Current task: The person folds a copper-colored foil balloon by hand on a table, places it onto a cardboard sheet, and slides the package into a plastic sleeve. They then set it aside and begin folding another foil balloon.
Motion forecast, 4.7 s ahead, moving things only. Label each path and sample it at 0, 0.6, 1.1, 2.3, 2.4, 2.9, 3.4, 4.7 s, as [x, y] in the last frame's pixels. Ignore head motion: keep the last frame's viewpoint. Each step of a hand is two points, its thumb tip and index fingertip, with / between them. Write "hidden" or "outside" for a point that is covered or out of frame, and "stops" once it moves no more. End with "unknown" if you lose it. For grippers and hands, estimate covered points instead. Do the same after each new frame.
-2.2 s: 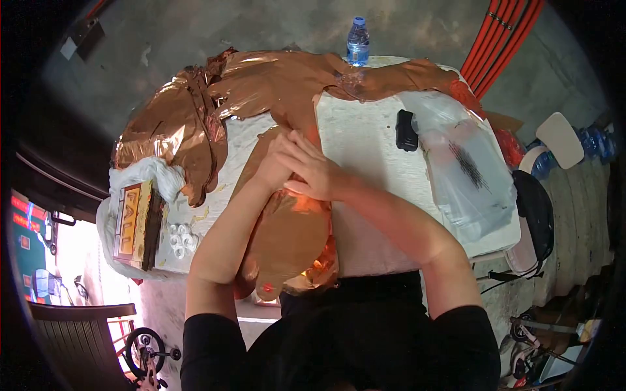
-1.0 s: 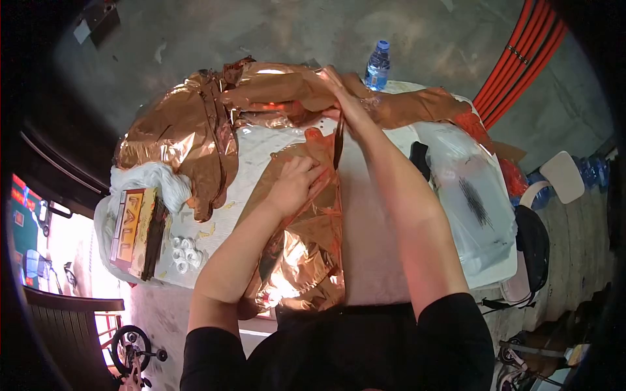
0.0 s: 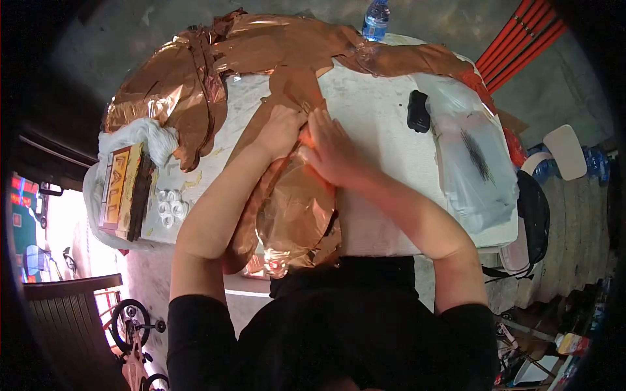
copper foil balloon: [293, 181] [286, 187] [285, 184] [290, 172] [289, 171] [287, 176] [272, 187] [289, 182]
left hand: [303, 128]/[306, 125] [300, 133]/[303, 128] [303, 129]/[301, 128] [319, 100]/[314, 86] [319, 100]/[316, 86] [313, 101]/[314, 80] [228, 214]/[203, 194] [249, 180]/[246, 158]
right hand: [303, 149]/[314, 113] [303, 207]/[294, 171] [307, 195]/[301, 158] [305, 199]/[300, 160] [304, 198]/[299, 160] [305, 200]/[298, 160] [307, 202]/[297, 161] [311, 196]/[297, 161]

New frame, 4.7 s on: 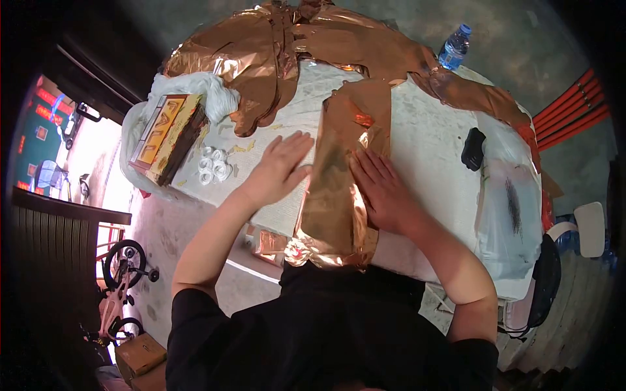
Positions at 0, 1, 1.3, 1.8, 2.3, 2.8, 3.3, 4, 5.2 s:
copper foil balloon: [340, 178] [346, 177] [343, 176] [341, 178] [341, 178] [347, 197] [354, 196] [360, 149] [351, 147]
left hand: [303, 164]/[306, 142] [319, 207]/[334, 155] [320, 199]/[333, 154] [320, 207]/[334, 156] [305, 220]/[319, 192] [313, 232]/[330, 207] [315, 211]/[333, 204] [331, 178]/[330, 184] [335, 209]/[350, 180]
right hand: [358, 198]/[355, 160] [364, 187]/[361, 149] [361, 196]/[352, 164] [356, 199]/[349, 160] [354, 203]/[355, 160] [359, 233]/[356, 187] [403, 201]/[383, 182] [372, 184]/[376, 189] [378, 163]/[390, 149]

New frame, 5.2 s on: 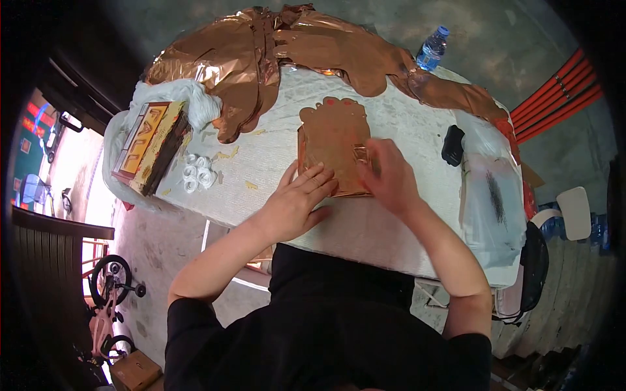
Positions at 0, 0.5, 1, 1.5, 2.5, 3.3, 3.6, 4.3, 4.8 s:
left hand: [321, 211]/[335, 181] [287, 179]/[297, 160] [295, 184]/[309, 172] [295, 176]/[317, 163] [298, 187]/[308, 175] [303, 171]/[310, 159] [308, 163]/[303, 146] [298, 163]/[299, 152] [303, 189]/[301, 181]
right hand: [362, 164]/[372, 149] [344, 192]/[348, 154] [344, 190]/[347, 153] [344, 192]/[347, 153] [337, 185]/[345, 146] unknown

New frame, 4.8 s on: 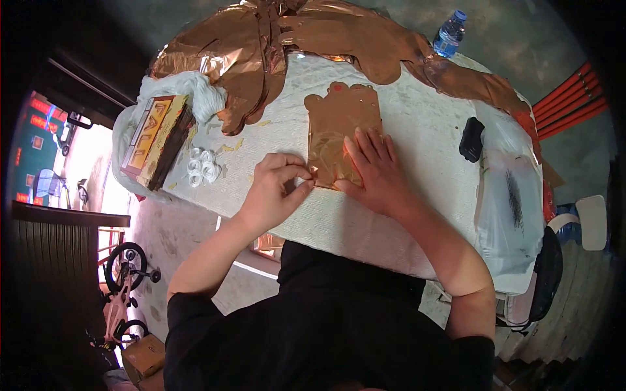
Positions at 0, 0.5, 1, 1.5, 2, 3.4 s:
left hand: [307, 185]/[305, 176] [306, 188]/[302, 187] [314, 173]/[318, 145] [314, 153]/[319, 126] [340, 177]/[345, 131] [339, 180]/[345, 131]
right hand: [340, 182]/[350, 138] [341, 183]/[350, 139] [341, 184]/[351, 139] [341, 185]/[352, 140] [340, 181]/[353, 136] [367, 129]/[382, 134]

